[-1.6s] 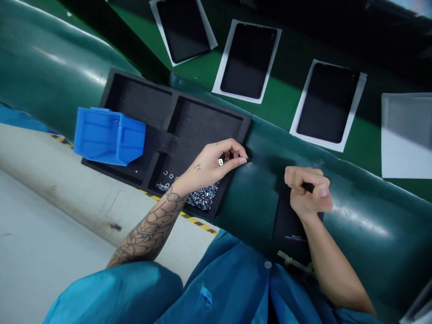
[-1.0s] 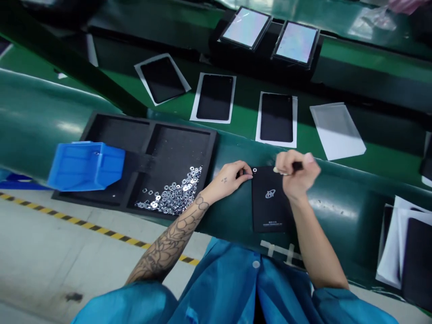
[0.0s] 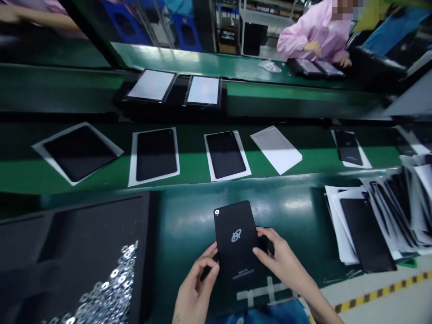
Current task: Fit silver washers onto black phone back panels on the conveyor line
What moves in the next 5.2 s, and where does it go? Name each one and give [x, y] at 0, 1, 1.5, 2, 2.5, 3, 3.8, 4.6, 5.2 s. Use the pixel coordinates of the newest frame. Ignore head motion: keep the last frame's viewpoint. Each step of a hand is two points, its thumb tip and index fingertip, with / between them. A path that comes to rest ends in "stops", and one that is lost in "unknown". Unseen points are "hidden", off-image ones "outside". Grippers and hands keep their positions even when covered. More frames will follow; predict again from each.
black back panel with logo: [238, 241] [300, 153] stops
black back panel with logo: [225, 154] [236, 154] [251, 149] [242, 225] [244, 247] stops
black pressing tool with cream tip: [266, 243] [254, 152] [268, 137] [253, 248] [264, 202] [263, 201] [261, 200] [218, 218] [208, 220]
small silver washer: [217, 212] hidden hidden hidden hidden hidden [288, 140] hidden hidden
small silver washer: hidden [215, 263] [212, 266] [208, 254] [219, 219] [224, 217] [223, 216] [217, 219] hidden
left hand: [217, 266]/[217, 274] [216, 243]/[222, 241] [216, 245]/[222, 246] [212, 234]/[214, 234] [219, 217]/[220, 219] [221, 215]/[220, 217] [221, 214]/[217, 212] [221, 212]/[213, 201] [103, 253]/[102, 244]
right hand: [255, 247]/[252, 231] [249, 157]/[251, 152] [260, 145]/[257, 142] [221, 269]/[221, 267] [259, 180]/[254, 183] [254, 184]/[249, 188] [252, 184]/[248, 188] [215, 200]/[226, 218] [206, 209]/[222, 223]

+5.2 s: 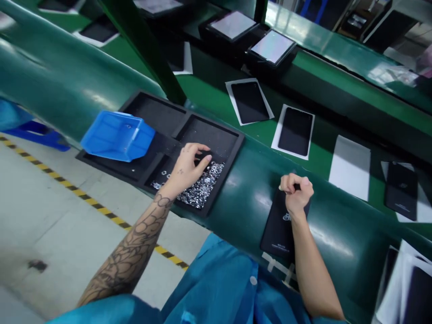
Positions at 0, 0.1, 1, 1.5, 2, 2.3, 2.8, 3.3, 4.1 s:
black back panel with logo: [283, 223] [283, 223] [283, 223] [283, 223] [283, 223] [283, 223] [327, 215] hidden hidden
black back panel with logo: [296, 131] [296, 131] [296, 131] [296, 131] [296, 131] [296, 131] [296, 131] [296, 131] [370, 167]
black pressing tool with cream tip: [294, 186] [296, 189] [295, 190] [298, 190] [311, 192] [335, 239] [356, 252] [376, 227] [412, 182]
small silver washer: hidden hidden hidden hidden [285, 189] [285, 189] [334, 177] hidden hidden
small silver washer: hidden hidden [218, 169] [226, 176] [265, 219] [266, 216] [272, 214] [265, 218] [262, 221]
left hand: [212, 157]/[211, 152] [211, 156]/[212, 151] [218, 166]/[215, 169] [225, 175]/[221, 178] [267, 221]/[262, 219] [274, 237]/[270, 230] [269, 225]/[265, 229] [262, 214]/[263, 214] [260, 214]/[261, 219]
right hand: [308, 177]/[297, 197] [307, 179]/[297, 197] [310, 187]/[296, 201] [307, 190]/[296, 203] [338, 187]/[313, 202] [324, 223]/[324, 219] [349, 229]/[350, 217] unknown

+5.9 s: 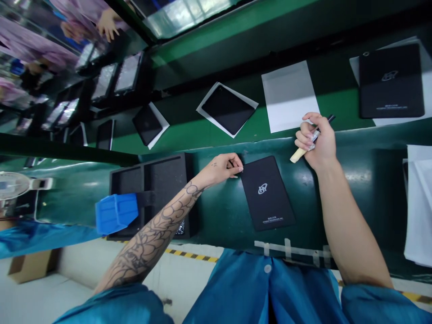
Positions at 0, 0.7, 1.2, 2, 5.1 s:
black pressing tool with cream tip: [313, 139] [296, 148] [220, 168] [220, 168] [304, 194]
small silver washer: [241, 168] [247, 167] hidden hidden [251, 168]
left hand: [245, 169]/[241, 171] [242, 168]/[242, 157] [187, 185]/[188, 182] [152, 202]/[163, 198] [258, 218]/[263, 218]
right hand: [308, 115]/[310, 121] [306, 113]/[303, 140] [209, 145]/[234, 171] [213, 163]/[233, 173] [293, 193]/[295, 184]

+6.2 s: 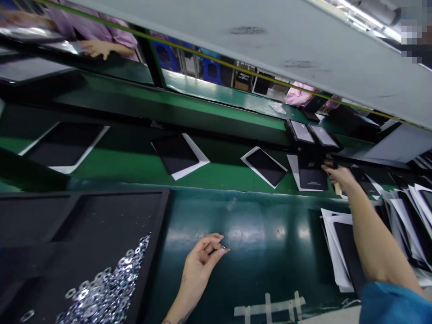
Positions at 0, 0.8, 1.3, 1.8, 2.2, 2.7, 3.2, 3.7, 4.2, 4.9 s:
black back panel with logo: [313, 171] [317, 182] stops
black back panel with logo: [265, 167] [251, 165] [261, 231] [250, 250] stops
black pressing tool with cream tip: [335, 176] [271, 173] [262, 267] [271, 224] [274, 223] [274, 222] [273, 224] [244, 209] [233, 212] [235, 213]
small silver washer: [225, 248] [224, 245] [220, 244] [233, 216] [236, 217] [233, 218] [232, 218] hidden hidden hidden
left hand: [222, 248]/[217, 248] [222, 245]/[224, 240] [218, 240]/[221, 231] [231, 217]/[232, 208] [235, 217]/[235, 209] [231, 218]/[229, 212] [230, 217]/[232, 206] [128, 261]/[125, 260] [116, 277]/[116, 274] [122, 256]/[129, 248]
right hand: [319, 166]/[323, 166] [264, 170]/[263, 166] [250, 257]/[258, 263] [269, 203]/[264, 207] [274, 203]/[269, 207] [272, 204]/[268, 208] [278, 198]/[274, 217] [248, 193]/[247, 213] [234, 204]/[240, 219] [237, 207]/[242, 222]

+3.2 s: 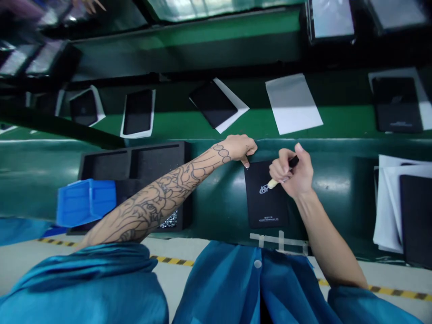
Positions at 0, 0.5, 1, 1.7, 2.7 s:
black pressing tool with cream tip: [283, 173] [244, 156] [233, 159] [237, 160] [262, 164]
small silver washer: [247, 167] hidden hidden hidden [237, 166]
small silver washer: hidden hidden hidden [171, 185] [234, 193]
left hand: [247, 165]/[246, 155] [166, 193]/[167, 192] [166, 200]/[168, 198] [165, 189]/[171, 185] [231, 196]/[236, 195]
right hand: [292, 140]/[287, 166] [244, 135]/[252, 161] [226, 150]/[245, 167] [232, 153]/[248, 170] [269, 151]/[267, 171]

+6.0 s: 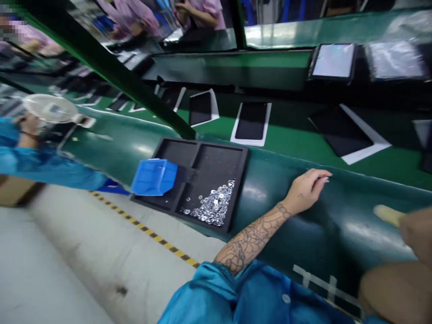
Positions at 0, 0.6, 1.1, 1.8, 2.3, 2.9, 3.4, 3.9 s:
black back panel with logo: [341, 131] [345, 132] [337, 128] [325, 214] [314, 230] stops
black pressing tool with cream tip: hidden [388, 142] [368, 143] [338, 253] [359, 206] [359, 201] [359, 204] [338, 196]
small silver washer: [328, 178] [332, 178] [332, 173] [296, 177] [300, 193] [298, 191] [294, 190] [299, 192]
left hand: [327, 180]/[332, 177] [329, 180]/[336, 177] [327, 174]/[332, 171] [299, 172]/[292, 168] [305, 194]/[299, 192] [302, 194]/[297, 193] [293, 192]/[298, 182] [300, 192]/[300, 184]

